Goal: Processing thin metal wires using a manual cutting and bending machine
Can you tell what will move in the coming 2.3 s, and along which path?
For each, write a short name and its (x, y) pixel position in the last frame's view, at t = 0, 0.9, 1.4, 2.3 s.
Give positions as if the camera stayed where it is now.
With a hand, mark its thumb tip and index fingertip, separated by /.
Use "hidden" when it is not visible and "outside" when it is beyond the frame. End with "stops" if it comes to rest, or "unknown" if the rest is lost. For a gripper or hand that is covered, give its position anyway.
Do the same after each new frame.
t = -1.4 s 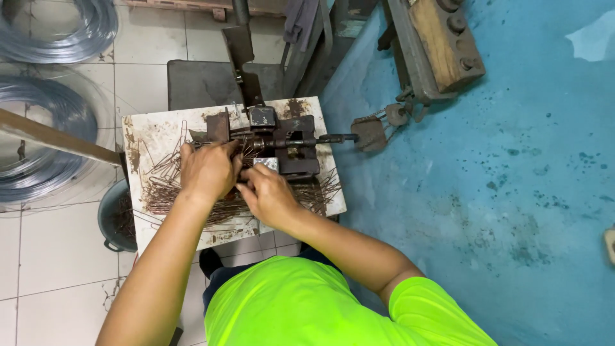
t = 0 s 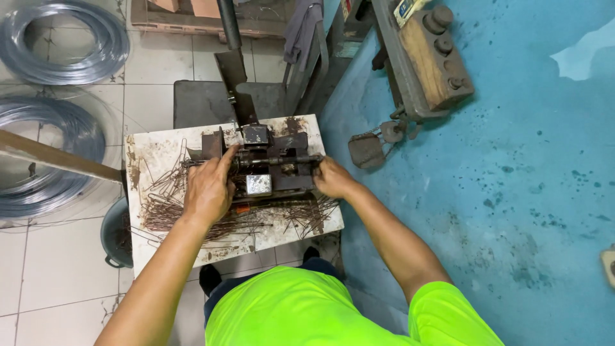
metal lever with black handle: (234, 58) (239, 58) (258, 175) (262, 181)
metal crank handle: (317, 161) (326, 184) (333, 191) (337, 174)
left hand: (228, 186)/(232, 148) (250, 8)/outside (291, 197)/(273, 203) (291, 217)/(279, 225)
right hand: (317, 182)/(319, 178) (315, 221)/(320, 190) (352, 221)/(344, 204) (364, 195)/(358, 182)

